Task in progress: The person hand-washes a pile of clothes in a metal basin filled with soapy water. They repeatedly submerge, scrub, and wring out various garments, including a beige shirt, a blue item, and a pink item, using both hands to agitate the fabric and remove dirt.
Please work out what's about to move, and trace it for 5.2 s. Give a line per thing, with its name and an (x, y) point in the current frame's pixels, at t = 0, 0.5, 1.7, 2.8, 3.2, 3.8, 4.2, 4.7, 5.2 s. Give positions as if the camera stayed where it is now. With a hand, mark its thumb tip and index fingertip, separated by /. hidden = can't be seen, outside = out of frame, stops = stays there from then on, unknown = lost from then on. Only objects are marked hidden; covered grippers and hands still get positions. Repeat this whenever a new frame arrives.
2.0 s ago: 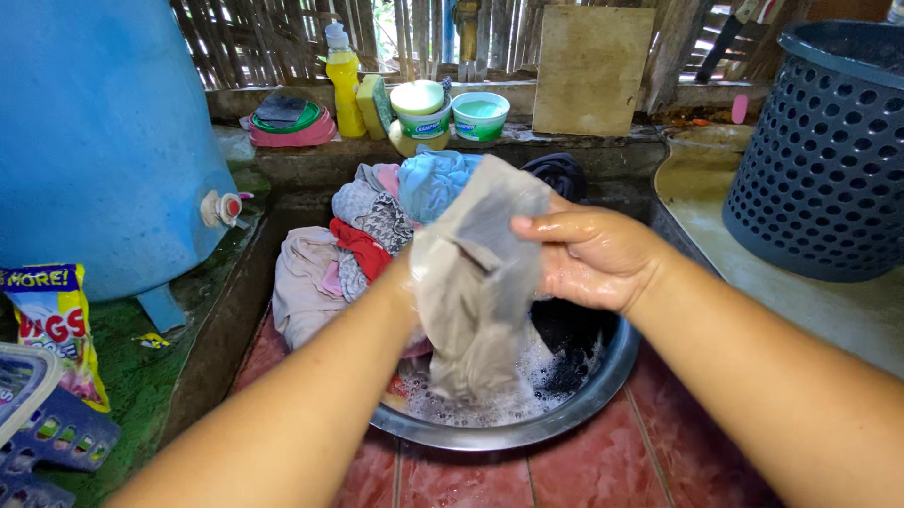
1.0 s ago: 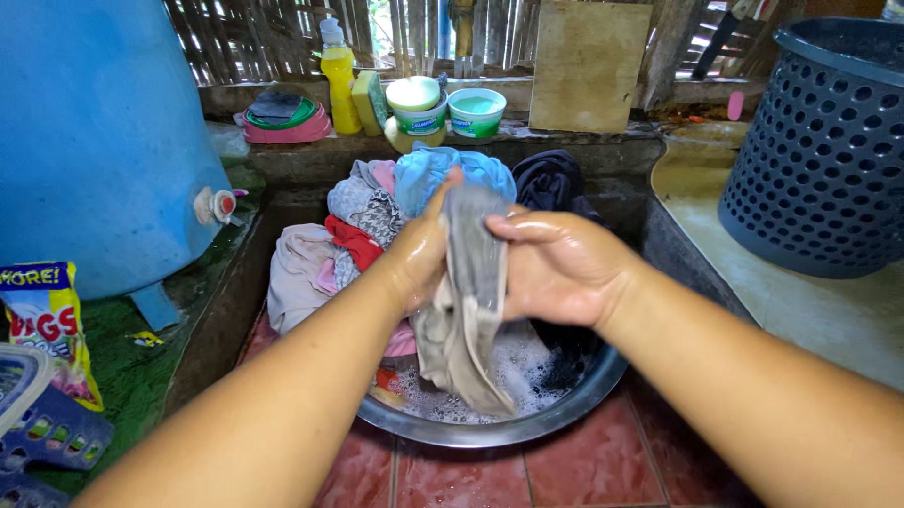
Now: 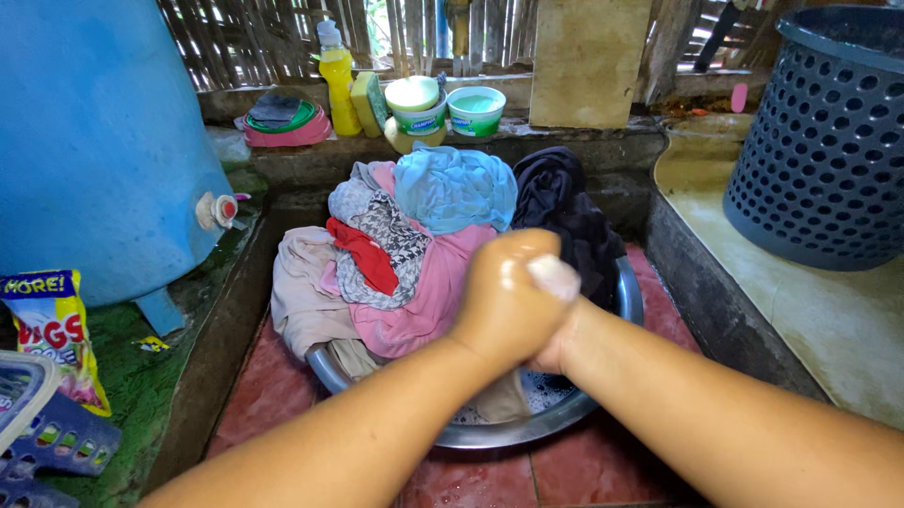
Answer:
beige garment with grey panel: (501, 398) (506, 398) (473, 257) (482, 313) (496, 291) (501, 358) (470, 286) (496, 241) (499, 281)
left hand: (551, 280)/(541, 271) (479, 403)/(489, 360) (430, 201)/(464, 198) (475, 205)/(503, 219) (451, 134)/(489, 165) (546, 236)/(535, 240) (450, 175)/(515, 202) (464, 163)/(495, 151) (503, 240)/(495, 231)
right hand: (502, 261)/(469, 280) (518, 390)/(515, 386) (561, 166)/(533, 192) (497, 199)/(473, 221) (538, 194)/(514, 209) (491, 238)/(466, 272) (490, 226)/(463, 191) (550, 208)/(521, 222) (494, 244)/(488, 257)

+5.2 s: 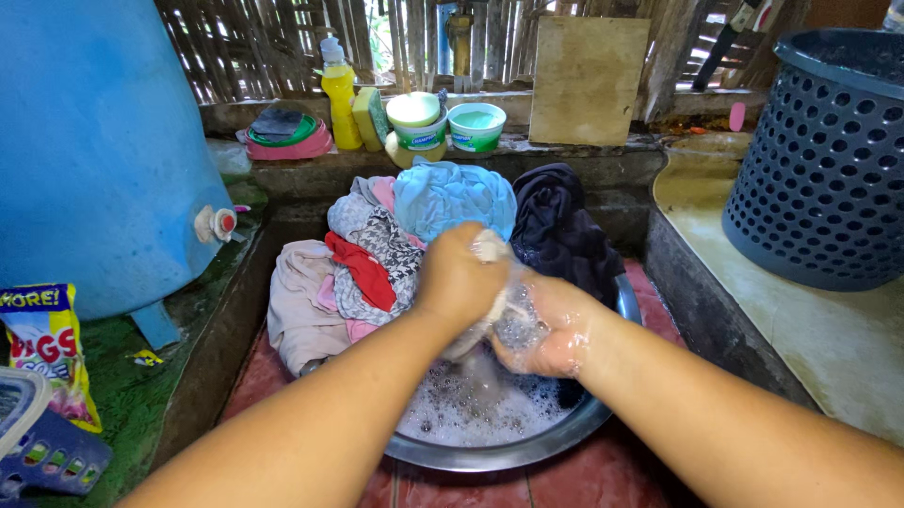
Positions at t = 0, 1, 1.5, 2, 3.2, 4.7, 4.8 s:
beige garment with grey panel: (497, 299) (491, 375) (491, 367) (500, 417) (472, 289) (465, 284) (474, 291)
left hand: (501, 258)/(493, 249) (564, 251)/(524, 261) (501, 256)/(492, 257) (475, 418)/(470, 373) (463, 244)/(493, 254) (360, 166)/(404, 179) (385, 178)/(429, 189)
right hand: (493, 262)/(486, 275) (474, 256)/(455, 270) (476, 267)/(463, 285) (529, 415)/(499, 406) (496, 214)/(455, 216) (524, 238)/(475, 258) (510, 238)/(468, 253)

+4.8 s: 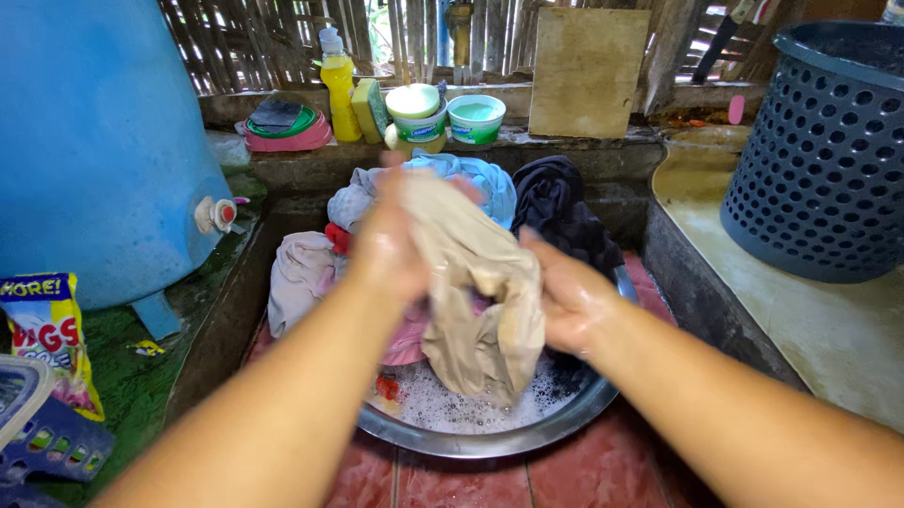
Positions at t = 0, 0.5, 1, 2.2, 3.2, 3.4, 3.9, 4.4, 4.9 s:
beige garment with grey panel: (476, 282) (500, 356) (476, 316) (480, 317) (503, 235) (512, 264) (545, 265) (487, 317) (517, 293)
left hand: (388, 169)/(432, 180) (534, 249)/(527, 253) (461, 192)/(515, 235) (511, 219)/(497, 227) (450, 237)/(474, 251) (541, 222)/(533, 210) (561, 263)/(545, 254) (466, 207)/(518, 226) (554, 212)/(561, 213)
right hand: (513, 229)/(470, 245) (479, 260)/(468, 276) (502, 218)/(472, 219) (485, 278)/(448, 303) (622, 136)/(579, 147) (532, 236)/(504, 241) (509, 258)/(489, 269) (498, 233)/(471, 236) (507, 219)/(467, 221)

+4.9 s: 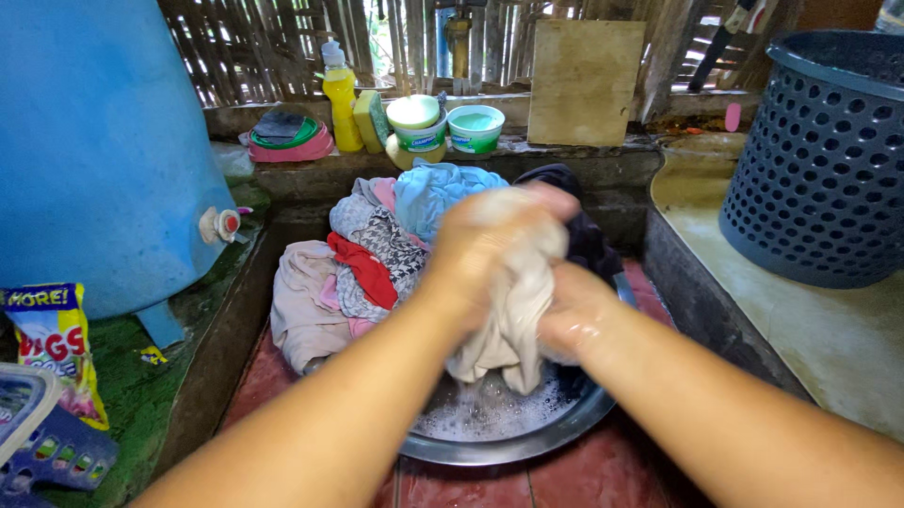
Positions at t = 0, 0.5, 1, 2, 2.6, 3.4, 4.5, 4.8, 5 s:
beige garment with grey panel: (514, 299) (499, 377) (490, 308) (525, 312) (483, 313) (482, 335) (472, 320) (490, 346) (493, 375)
left hand: (549, 220)/(555, 221) (548, 266)/(541, 243) (441, 206)/(530, 246) (542, 259)/(537, 250) (458, 212)/(512, 237) (516, 246)/(509, 244) (397, 196)/(426, 209) (524, 229)/(526, 243) (549, 268)/(540, 259)
right hand: (503, 227)/(465, 229) (496, 264)/(471, 278) (501, 236)/(468, 231) (495, 266)/(468, 281) (497, 213)/(463, 226) (469, 258)/(440, 270) (511, 269)/(465, 291) (509, 248)/(470, 262) (471, 276)/(451, 293)

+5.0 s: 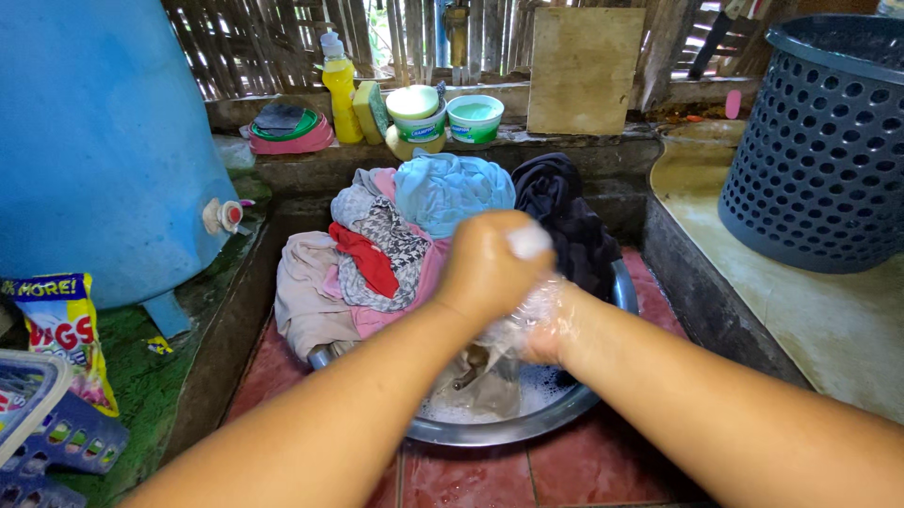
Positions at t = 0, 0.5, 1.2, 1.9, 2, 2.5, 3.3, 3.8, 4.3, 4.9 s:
beige garment with grey panel: (492, 356) (482, 349) (495, 407) (466, 307) (465, 292) (471, 334) (488, 262) (533, 222) (520, 254) (476, 299)
left hand: (546, 250)/(537, 242) (475, 269)/(473, 261) (462, 400)/(469, 372) (405, 207)/(438, 216) (384, 177)/(410, 182) (497, 236)/(484, 242) (485, 266)/(518, 304) (567, 238)/(534, 226) (531, 260)/(522, 246) (456, 195)/(479, 221)
right hand: (469, 260)/(450, 277) (481, 280)/(457, 302) (518, 370)/(510, 350) (517, 223)/(476, 247) (509, 216)/(467, 235) (469, 250)/(448, 269) (547, 125)/(499, 145) (504, 204)/(474, 220) (492, 241)/(468, 254) (516, 186)/(487, 208)

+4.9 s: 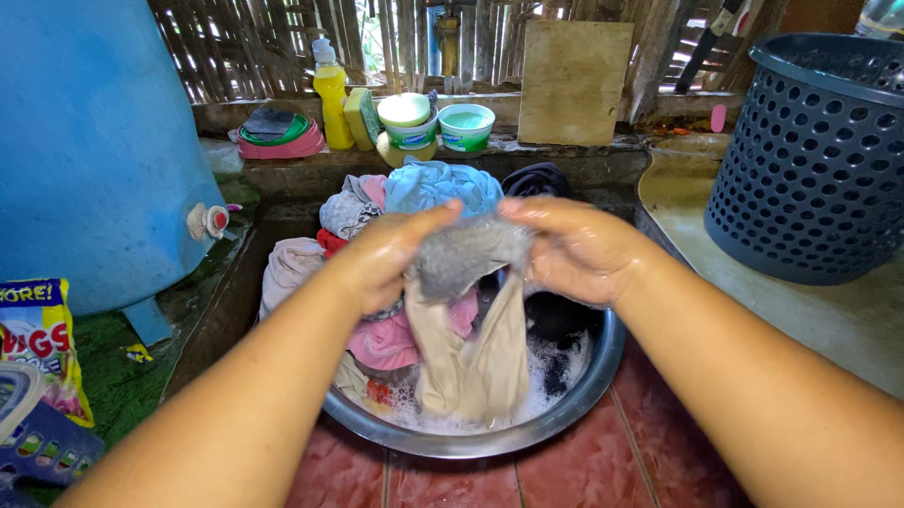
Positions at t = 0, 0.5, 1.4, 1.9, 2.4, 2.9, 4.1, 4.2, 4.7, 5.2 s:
beige garment with grey panel: (469, 310) (484, 363) (460, 352) (483, 276) (485, 296) (462, 322) (469, 375) (475, 391) (497, 391) (493, 408)
left hand: (450, 207)/(472, 232) (566, 240)/(526, 249) (493, 226)/(482, 265) (472, 271)/(499, 286) (523, 251)/(501, 250) (464, 256)/(457, 254) (527, 260)/(514, 263) (533, 268)/(519, 268) (471, 389)/(456, 388) (463, 420)/(464, 403)
right hand: (511, 200)/(481, 220) (480, 226)/(449, 250) (439, 308)/(413, 297) (539, 139)/(513, 138) (438, 271)/(424, 289) (461, 249)/(449, 272) (478, 263)/(447, 288) (488, 271)/(451, 288) (501, 360)/(501, 366) (487, 380)/(486, 385)

